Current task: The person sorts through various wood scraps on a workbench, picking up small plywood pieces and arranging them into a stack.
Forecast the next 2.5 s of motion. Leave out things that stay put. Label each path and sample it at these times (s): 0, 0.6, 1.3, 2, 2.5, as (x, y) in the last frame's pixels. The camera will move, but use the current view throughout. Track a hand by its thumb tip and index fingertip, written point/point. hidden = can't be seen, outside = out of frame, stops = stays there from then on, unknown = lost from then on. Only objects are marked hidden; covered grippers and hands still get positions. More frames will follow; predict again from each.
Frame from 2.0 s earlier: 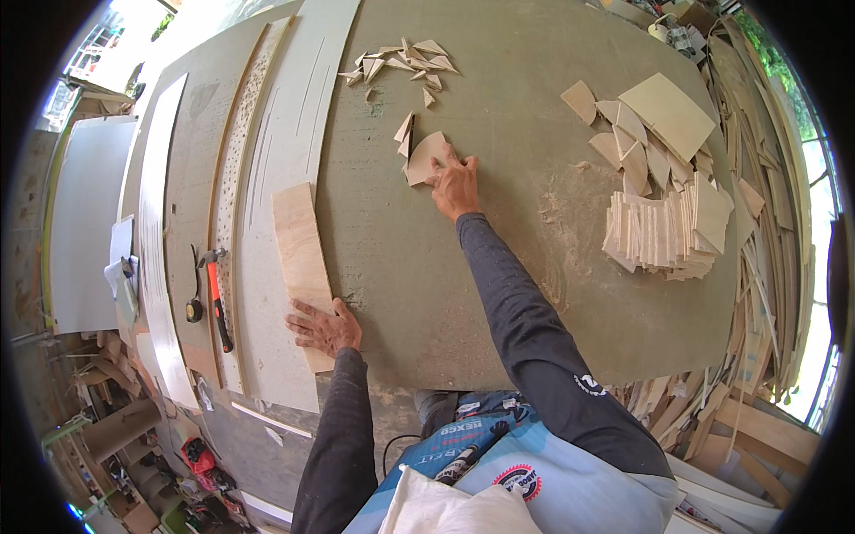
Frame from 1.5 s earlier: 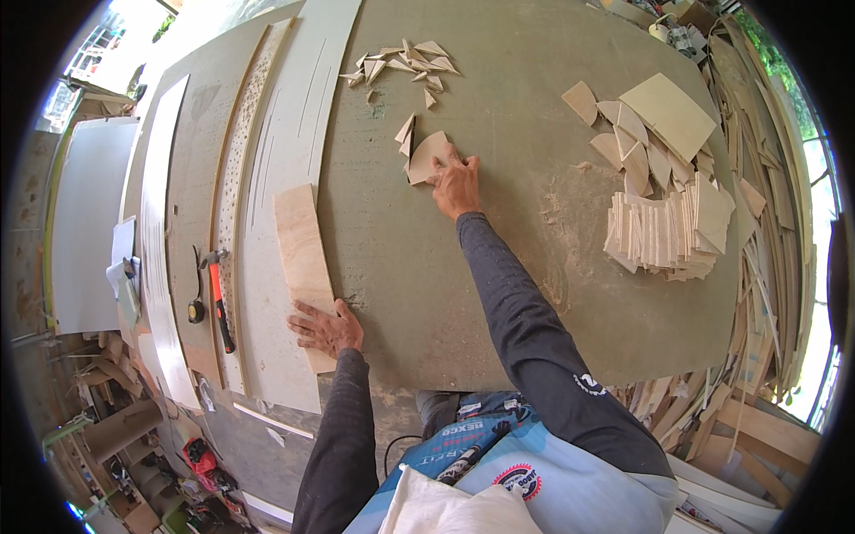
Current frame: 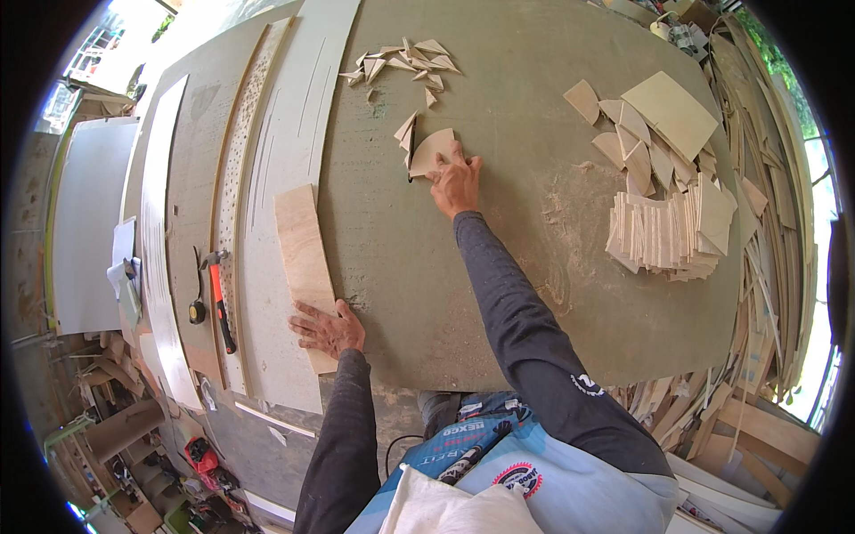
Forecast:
small plywood piece with rounded edge: (434, 154) (434, 152) (457, 133) (473, 141) (473, 141)
long rectangular plywood strip: (305, 272) (305, 272) (314, 275) (359, 250) (361, 182)
right hand: (433, 179)/(438, 158) (432, 176)/(439, 157) (454, 150)/(465, 138) (510, 195)/(517, 175) (511, 202)/(518, 183)

